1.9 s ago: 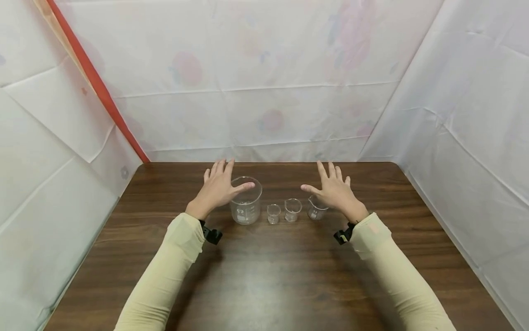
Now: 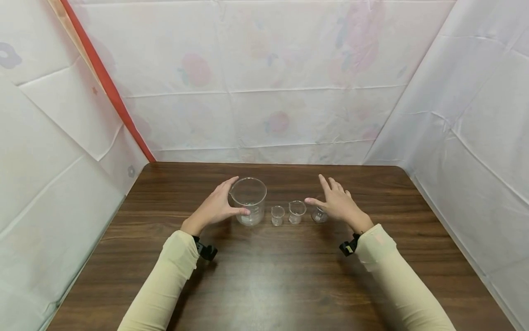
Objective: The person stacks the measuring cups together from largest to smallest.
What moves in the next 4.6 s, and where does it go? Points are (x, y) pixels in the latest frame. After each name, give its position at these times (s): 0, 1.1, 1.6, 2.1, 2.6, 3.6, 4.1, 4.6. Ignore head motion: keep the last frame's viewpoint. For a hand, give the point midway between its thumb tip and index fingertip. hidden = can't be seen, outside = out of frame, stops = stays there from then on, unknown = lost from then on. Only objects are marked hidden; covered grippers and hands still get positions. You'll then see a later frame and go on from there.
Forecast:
right hand: (307, 187) (287, 186) (278, 186) (270, 187) (261, 190) (251, 195) (247, 194) (246, 194)

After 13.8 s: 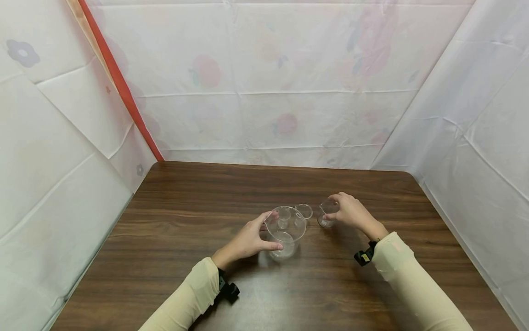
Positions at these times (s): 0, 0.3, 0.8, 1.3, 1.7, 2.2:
medium glass beaker: (329, 213) (329, 213) (329, 212) (331, 208) (332, 202) (329, 198)
right hand: (320, 208) (320, 209) (321, 208) (323, 203) (323, 198) (320, 194)

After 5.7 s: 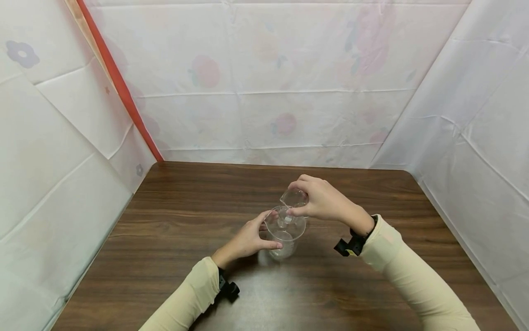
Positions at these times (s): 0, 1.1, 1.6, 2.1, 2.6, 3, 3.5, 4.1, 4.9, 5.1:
medium glass beaker: (293, 207) (287, 218) (286, 221) (285, 225) (284, 227) (284, 229) (283, 231) (282, 233) stops
right hand: (281, 204) (275, 215) (275, 217) (274, 220) (272, 222) (271, 225) (270, 226) (269, 228) stops

